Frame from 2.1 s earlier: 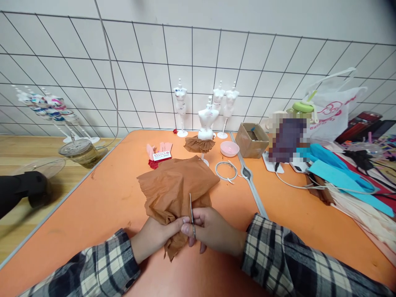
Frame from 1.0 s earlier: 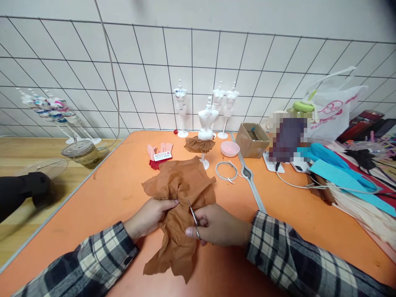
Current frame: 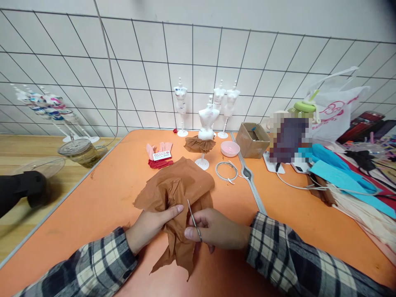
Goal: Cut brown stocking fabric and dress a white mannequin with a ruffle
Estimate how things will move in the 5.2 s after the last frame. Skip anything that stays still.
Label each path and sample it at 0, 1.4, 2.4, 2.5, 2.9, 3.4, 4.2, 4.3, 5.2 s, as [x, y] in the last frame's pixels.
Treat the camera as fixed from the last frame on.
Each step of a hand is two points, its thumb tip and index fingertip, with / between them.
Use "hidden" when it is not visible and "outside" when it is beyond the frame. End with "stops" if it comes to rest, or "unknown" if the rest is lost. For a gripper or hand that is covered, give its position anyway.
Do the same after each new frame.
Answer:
brown stocking fabric piece: [177, 205] [173, 200] [175, 201] [173, 200] [175, 202] [175, 203] [175, 205] [175, 205] [178, 215]
left hand: [182, 203]/[183, 195] [185, 206]/[182, 201] [181, 200]/[180, 193] [182, 199]/[180, 194] [182, 199]/[183, 197] [184, 201]/[183, 199] [183, 199]/[183, 196] [183, 199]/[183, 196] [185, 200]/[189, 203]

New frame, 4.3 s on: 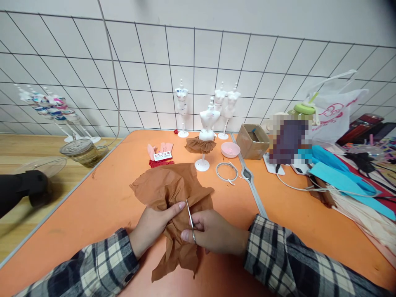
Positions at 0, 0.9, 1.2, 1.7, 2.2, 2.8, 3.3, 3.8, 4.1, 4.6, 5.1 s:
brown stocking fabric piece: [175, 205] [179, 215] [179, 213] [180, 207] [180, 205] [177, 203] [177, 203] [179, 206] stops
left hand: [183, 199]/[183, 196] [186, 201]/[189, 203] [183, 199]/[185, 197] [187, 207]/[184, 212] [187, 203]/[187, 202] [185, 201]/[183, 204] [185, 202]/[185, 200] [187, 204]/[187, 207] [190, 206]/[189, 204] [190, 209]/[189, 204] [191, 212]/[191, 207]
right hand: [181, 238]/[188, 242] [185, 240]/[193, 241] [184, 239]/[188, 242] [182, 239]/[187, 241] [182, 239]/[185, 239] [182, 239]/[186, 241] [181, 238]/[182, 241] [182, 237]/[183, 239] stops

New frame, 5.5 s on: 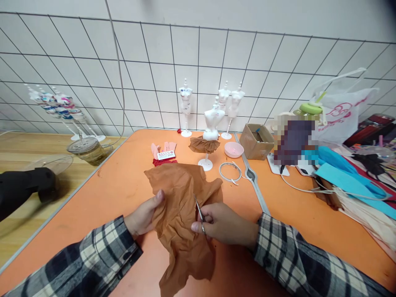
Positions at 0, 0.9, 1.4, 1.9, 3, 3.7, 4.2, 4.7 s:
brown stocking fabric piece: [184, 217] [183, 220] [180, 219] [180, 216] [178, 225] [178, 230] stops
small metal scissors: [201, 216] [198, 220] [197, 225] [196, 220] stops
left hand: [169, 192]/[189, 204] [185, 195]/[187, 187] [186, 202]/[185, 185] [189, 203]/[191, 187] [192, 210]/[195, 197] [183, 190]/[186, 183] [191, 206]/[194, 209] [192, 210]/[198, 209]
right hand: [192, 231]/[201, 233] [188, 236]/[195, 240] [187, 243]/[195, 246] [186, 235]/[194, 241] stops

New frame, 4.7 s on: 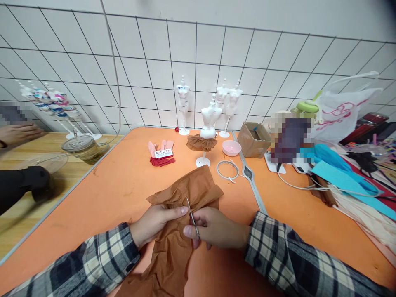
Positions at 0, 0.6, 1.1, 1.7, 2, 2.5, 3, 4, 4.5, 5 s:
left hand: [189, 208]/[195, 207] [185, 199]/[191, 197] [183, 193]/[183, 182] [185, 198]/[185, 184] [185, 199]/[186, 186] [186, 200]/[187, 186] [187, 202]/[189, 188] [187, 194]/[190, 194] [188, 200]/[192, 202] [190, 203]/[194, 193]

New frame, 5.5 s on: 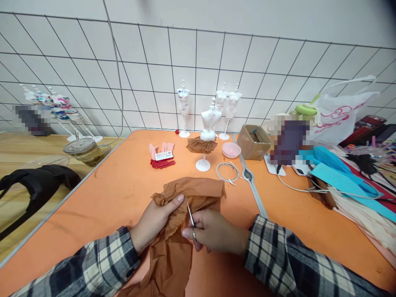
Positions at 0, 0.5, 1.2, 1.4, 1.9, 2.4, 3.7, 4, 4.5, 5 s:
left hand: [185, 195]/[190, 191] [186, 197]/[187, 202] [187, 199]/[188, 206] [190, 202]/[190, 209] [191, 205]/[193, 203] [182, 201]/[194, 194] [190, 202]/[183, 180] [191, 205]/[184, 180] [188, 202]/[189, 188] [190, 201]/[193, 205]
right hand: [184, 235]/[190, 241] [182, 230]/[187, 234] [182, 230]/[188, 236] [182, 228]/[187, 233] [183, 227]/[188, 232] [188, 232]/[196, 239] [184, 231]/[190, 238] stops

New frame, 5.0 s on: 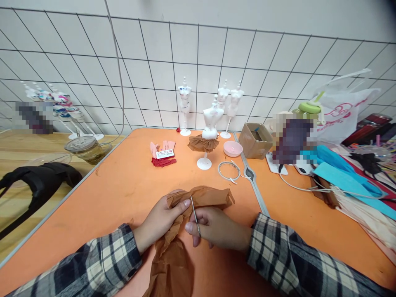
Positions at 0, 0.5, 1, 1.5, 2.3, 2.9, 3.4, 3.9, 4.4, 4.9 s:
left hand: [192, 199]/[194, 202] [193, 200]/[195, 204] [193, 201]/[192, 212] [192, 198]/[190, 206] [187, 193]/[199, 204] [193, 200]/[191, 209] [189, 195]/[187, 203] [188, 196]/[186, 206] [188, 197]/[187, 205] [190, 200]/[187, 207]

